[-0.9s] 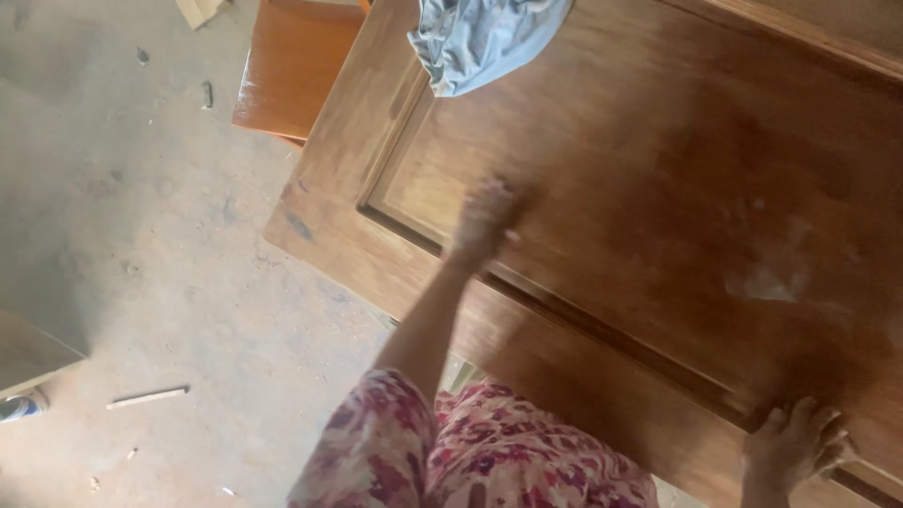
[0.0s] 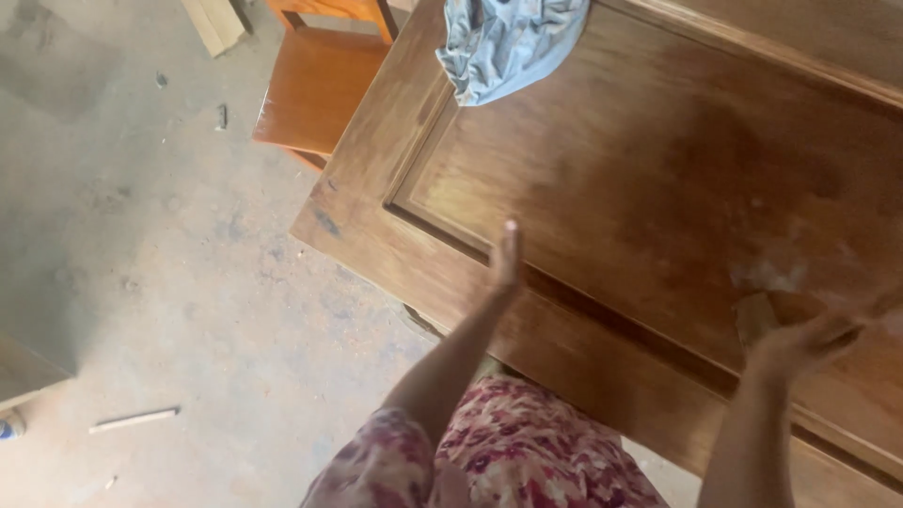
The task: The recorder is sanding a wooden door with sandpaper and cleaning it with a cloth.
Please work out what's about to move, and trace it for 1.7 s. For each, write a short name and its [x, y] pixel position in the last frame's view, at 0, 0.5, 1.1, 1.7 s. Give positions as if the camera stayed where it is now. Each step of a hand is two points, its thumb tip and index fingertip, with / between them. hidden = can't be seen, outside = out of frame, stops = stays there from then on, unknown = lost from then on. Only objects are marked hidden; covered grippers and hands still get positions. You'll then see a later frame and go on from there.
light blue cloth: [511, 47] [511, 47] [511, 47] [429, 121]
left hand: [525, 227]/[520, 219] [610, 272]/[604, 222] [376, 261]/[346, 235] [323, 243]/[305, 231]
right hand: [788, 299]/[817, 286] [691, 236]/[630, 217] [515, 117]/[560, 92] [416, 184]/[434, 169]

